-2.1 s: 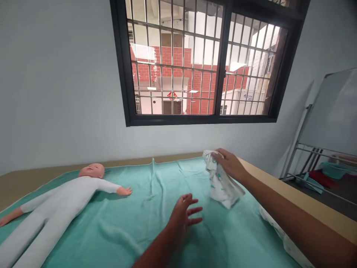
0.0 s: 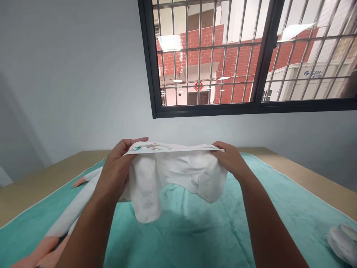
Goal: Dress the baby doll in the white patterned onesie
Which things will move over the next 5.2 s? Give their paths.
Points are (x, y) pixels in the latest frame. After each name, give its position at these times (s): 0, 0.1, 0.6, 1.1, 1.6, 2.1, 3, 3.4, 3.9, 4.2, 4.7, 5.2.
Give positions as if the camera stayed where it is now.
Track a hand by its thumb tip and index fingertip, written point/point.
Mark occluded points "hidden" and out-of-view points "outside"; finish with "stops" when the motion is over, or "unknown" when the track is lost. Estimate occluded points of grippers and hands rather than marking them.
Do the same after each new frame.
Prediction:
white patterned long-sleeved baby top: (176, 167) (177, 170) (175, 178) (178, 207) (180, 201) (180, 203) (180, 199) (181, 199) (181, 201) (178, 200) (179, 198) (178, 201)
left hand: (141, 149)/(143, 145) (140, 149)/(141, 146) (132, 158)/(140, 154) (142, 162)/(144, 161) (154, 178)/(156, 177) (179, 186)/(180, 181) (180, 189)/(180, 180) (181, 190)/(182, 181) (189, 202)/(191, 191) (200, 245)/(202, 222) (195, 228)/(199, 231) (191, 222)/(192, 226)
right hand: (212, 150)/(211, 154) (214, 151)/(213, 154) (214, 157)/(216, 163) (216, 162)/(213, 164) (203, 169)/(203, 174) (184, 182)/(180, 180) (184, 234)/(188, 217) (187, 222)/(193, 224) (220, 194)/(226, 199) (221, 199)/(228, 206) (229, 193)/(232, 199) (231, 197)/(232, 197)

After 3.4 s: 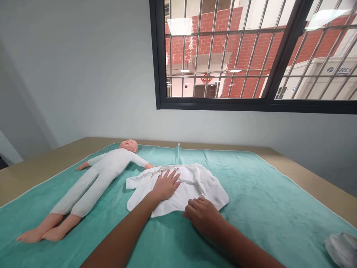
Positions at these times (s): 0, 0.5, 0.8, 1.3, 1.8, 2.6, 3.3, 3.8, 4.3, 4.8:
baby doll with white cloth body: (109, 165) (109, 165) (109, 165) (109, 165) (109, 165) (109, 165) (109, 165) (109, 165) (106, 163) (164, 172)
left hand: (180, 183)/(181, 174) (188, 196)/(190, 185) (195, 237)/(199, 216) (191, 221)/(195, 224) (188, 215)/(188, 218) (136, 180)/(137, 180) (159, 197)/(163, 185) (110, 161)/(110, 158) (97, 159)/(103, 162) (154, 178)/(156, 170)
right hand: (184, 214)/(190, 216) (219, 190)/(225, 196) (219, 195)/(226, 203) (229, 190)/(230, 197) (230, 194)/(231, 194) (216, 183)/(214, 183) (196, 194)/(196, 180) (142, 162)/(139, 165) (116, 152)/(119, 150) (176, 164)/(174, 159)

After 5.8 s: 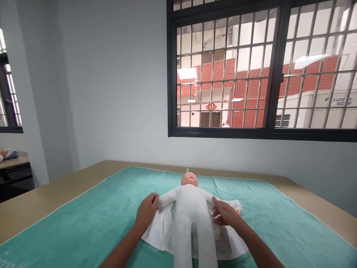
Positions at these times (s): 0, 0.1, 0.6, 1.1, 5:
baby doll with white cloth body: (192, 208) (192, 207) (191, 201) (187, 204) (191, 208)
white patterned long-sleeved baby top: (168, 231) (168, 231) (164, 226) (165, 226) (184, 201)
left hand: (159, 196)/(161, 200) (155, 195)/(157, 198) (153, 199)/(156, 201) (160, 203)/(159, 204) (195, 238)/(187, 241)
right hand: (211, 199)/(213, 210) (210, 196)/(215, 207) (156, 208)/(156, 202) (165, 191)/(164, 189) (198, 214)/(202, 201)

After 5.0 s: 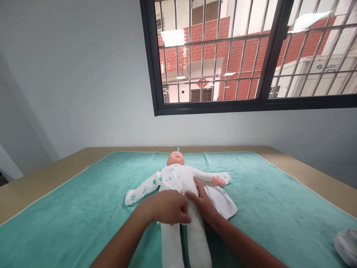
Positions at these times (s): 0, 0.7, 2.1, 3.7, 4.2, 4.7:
baby doll with white cloth body: (181, 186) (180, 187) (175, 182) hidden (168, 190) (168, 190)
white patterned long-sleeved baby top: (172, 182) (174, 186) (194, 203) (187, 186) (180, 189) (174, 192)
left hand: (185, 218)/(176, 223) (166, 189)/(169, 190) (205, 172)/(206, 172) unknown
right hand: (188, 192)/(193, 178) (189, 191)/(192, 179) (205, 187)/(201, 183) (189, 200)/(178, 188) (180, 216)/(167, 212) (173, 236)/(161, 239)

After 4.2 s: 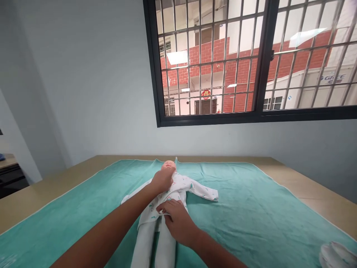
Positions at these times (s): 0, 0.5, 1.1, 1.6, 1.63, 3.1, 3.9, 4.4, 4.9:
white patterned long-sleeved baby top: (170, 194) (165, 196) (159, 192) stops
white patterned baby pants: (339, 256) (339, 256) outside (289, 234) (277, 228) (143, 256) (157, 228) (162, 248) (157, 246)
left hand: (172, 179)/(175, 173) (158, 192)/(162, 185) unknown
right hand: (169, 218)/(157, 213) (161, 235)/(150, 236) (312, 264)/(314, 253) (267, 218)/(266, 215) (258, 217)/(256, 216) (141, 226)/(148, 230) (161, 241)/(153, 226) (169, 205)/(165, 200) (165, 216)/(161, 216)

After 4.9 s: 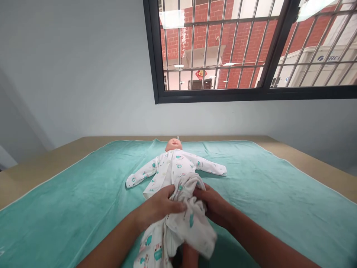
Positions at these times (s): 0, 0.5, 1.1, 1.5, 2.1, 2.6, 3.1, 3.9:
white patterned baby pants: (180, 220) (176, 218) (174, 220) (173, 220) (173, 221) outside outside outside
left hand: (188, 208)/(191, 193) (181, 184)/(187, 177) (181, 185)/(186, 175) (191, 210)/(193, 193) (180, 193)/(175, 200) outside/(187, 255) outside/(198, 243) (156, 240)/(150, 252)
right hand: (191, 191)/(183, 191) (191, 191)/(181, 184) (185, 214)/(176, 201) (184, 181)/(184, 188) (184, 195)/(187, 202) outside outside/(199, 264) (218, 238)/(216, 233)

